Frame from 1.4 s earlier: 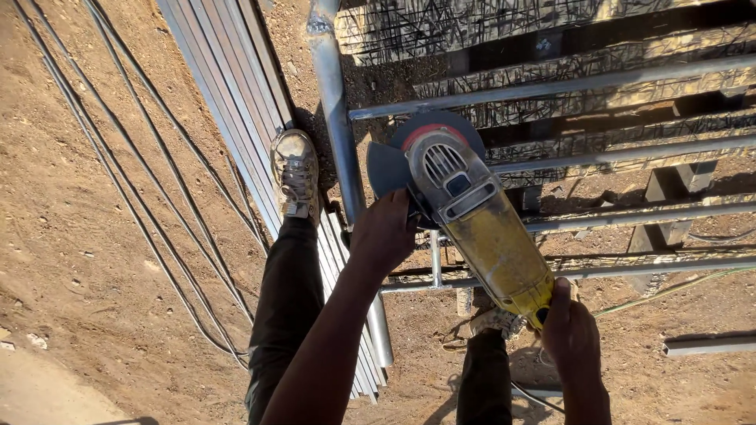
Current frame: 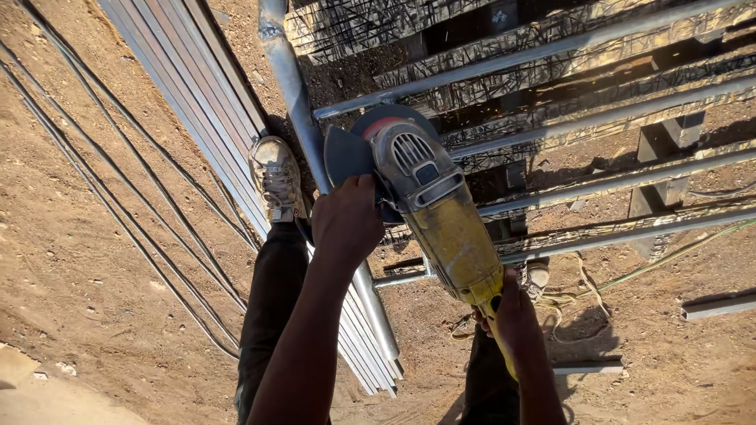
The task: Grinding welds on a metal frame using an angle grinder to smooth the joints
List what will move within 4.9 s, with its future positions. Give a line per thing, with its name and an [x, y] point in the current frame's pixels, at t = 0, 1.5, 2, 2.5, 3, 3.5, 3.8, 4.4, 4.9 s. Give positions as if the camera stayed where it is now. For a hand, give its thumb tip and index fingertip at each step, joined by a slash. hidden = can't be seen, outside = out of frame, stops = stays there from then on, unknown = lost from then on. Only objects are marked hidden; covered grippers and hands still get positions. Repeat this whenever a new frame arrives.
yellow angle grinder: [439, 215] [453, 183] [454, 170] [482, 179] [442, 199] [448, 198] [453, 202] [446, 205] [435, 200]
left hand: [371, 206]/[369, 194] [391, 202]/[380, 194] [394, 202]/[396, 196] [410, 199]/[396, 189] [385, 203]/[367, 184] [383, 199]/[368, 181] [393, 205]/[378, 190] [382, 202]/[367, 194] [372, 200]/[357, 190]
right hand: [513, 269]/[475, 304] [565, 198]/[595, 263] [556, 141]/[599, 202] [589, 188]/[599, 248] [513, 263]/[526, 246] [508, 242]/[493, 282] [536, 249]/[520, 283] [530, 254]/[510, 287] [511, 291]/[522, 262]

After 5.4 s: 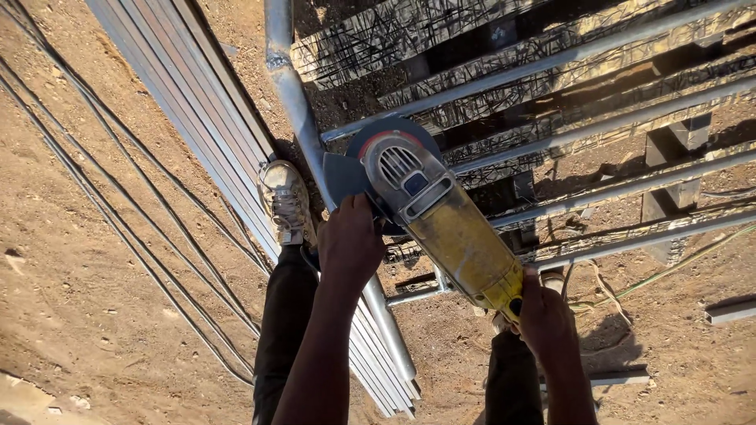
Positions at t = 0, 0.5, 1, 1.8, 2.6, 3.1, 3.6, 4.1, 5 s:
yellow angle grinder: [443, 222] [457, 223] [461, 223] [454, 219] [448, 227] [455, 222] [463, 210] [466, 196] [467, 186]
left hand: [376, 221]/[366, 214] [390, 220]/[379, 215] [396, 220]/[384, 213] [383, 215]/[382, 202] [395, 189]/[397, 192] [385, 202]/[387, 195] [393, 241]/[383, 222] [395, 219]/[383, 215] [400, 219]/[385, 212]
right hand: [519, 313]/[529, 266] [542, 278]/[516, 330] [545, 278]/[515, 327] [526, 279]/[501, 309] [502, 291]/[466, 335] [524, 283]/[491, 332] [584, 244]/[592, 297] [587, 194]/[619, 237] [581, 171]/[612, 238]

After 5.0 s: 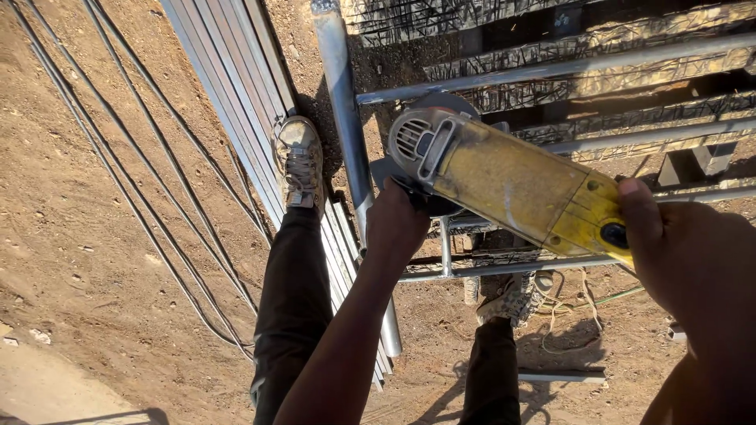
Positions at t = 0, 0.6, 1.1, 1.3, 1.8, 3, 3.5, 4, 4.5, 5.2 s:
yellow angle grinder: [502, 179] [492, 216] [438, 197] [388, 196] [348, 192] [360, 205] [368, 208] [401, 212] [463, 222] [455, 170]
welded steel tube frame: [561, 146] [561, 146] [561, 146] [561, 146] [512, 153] [529, 170] [558, 174] [569, 171] stops
left hand: [423, 202]/[408, 192] [424, 209]/[411, 217] [367, 227]/[363, 220] [322, 230]/[316, 228] [295, 236]/[291, 234] [300, 243]/[294, 246] [311, 248]/[303, 249] [333, 251]/[325, 248] [394, 237]/[382, 225] [376, 174]/[365, 165]
right hand: [628, 183]/[637, 253] [601, 265]/[582, 321] [514, 251]/[490, 277] [467, 232]/[457, 237] [445, 158]/[447, 166] [448, 188]/[460, 208] [487, 193]/[496, 209] [463, 278]/[433, 276] [540, 309]/[526, 313] [550, 230]/[516, 280]

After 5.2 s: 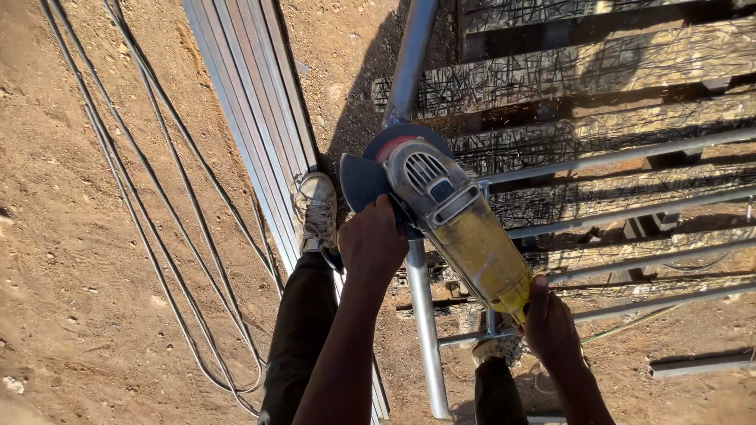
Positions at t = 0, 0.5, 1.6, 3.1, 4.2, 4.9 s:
yellow angle grinder: [461, 224] [465, 214] [450, 217] [458, 214] [471, 219] [471, 213]
left hand: [395, 228]/[385, 219] [396, 218]/[394, 209] [386, 232]/[376, 217] [403, 231]/[383, 226] [413, 228]/[400, 228] [414, 233]/[399, 229]
right hand: [541, 277]/[514, 320] [553, 274]/[523, 324] [549, 263]/[534, 311] [565, 229]/[564, 279] [572, 269]/[572, 239] [572, 273]/[573, 237]

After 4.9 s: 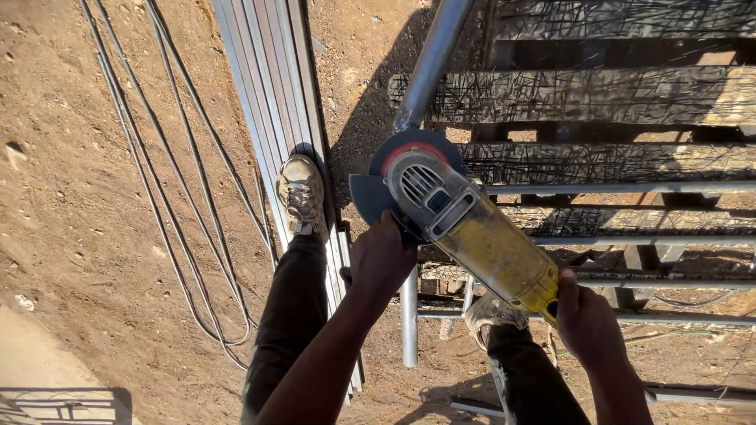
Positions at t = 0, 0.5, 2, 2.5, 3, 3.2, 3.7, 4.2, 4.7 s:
left hand: [406, 239]/[393, 232] [403, 238]/[394, 230] [395, 234]/[387, 223] [397, 240]/[391, 227] [400, 232]/[396, 224] [404, 236]/[396, 223] [404, 224]/[395, 216] [391, 222]/[383, 213] [391, 232]/[383, 228]
right hand: [555, 300]/[563, 268] [561, 277]/[546, 319] [521, 318]/[544, 281] [548, 286]/[524, 330] [548, 293]/[517, 340] [547, 288]/[518, 337] [542, 284]/[511, 325] [528, 295]/[523, 302] [541, 333]/[559, 282]

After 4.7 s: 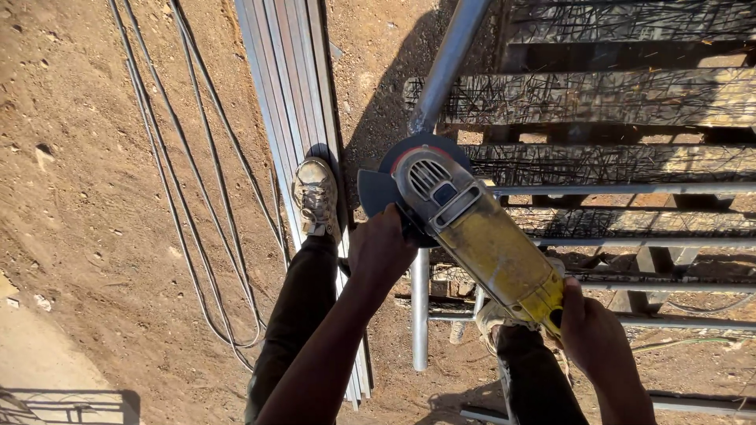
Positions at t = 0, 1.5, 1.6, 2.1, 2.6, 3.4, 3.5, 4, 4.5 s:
yellow angle grinder: [470, 227] [447, 225] [442, 223] [452, 237] [460, 234] [481, 243] [475, 238] [486, 234] [489, 233]
left hand: [406, 230]/[398, 226] [379, 229]/[370, 222] [377, 234]/[366, 225] [393, 246]/[380, 242] [402, 243]/[390, 238] [413, 244]/[404, 238] [410, 234]/[399, 226] [415, 227]/[409, 217] [420, 218]/[411, 211]
right hand: [554, 332]/[571, 281] [547, 278]/[548, 319] [544, 274]/[545, 316] [553, 281]/[554, 329] [567, 281]/[563, 326] [580, 296]/[575, 341] [564, 306]/[565, 305] [559, 296]/[529, 338] [566, 294]/[533, 338]

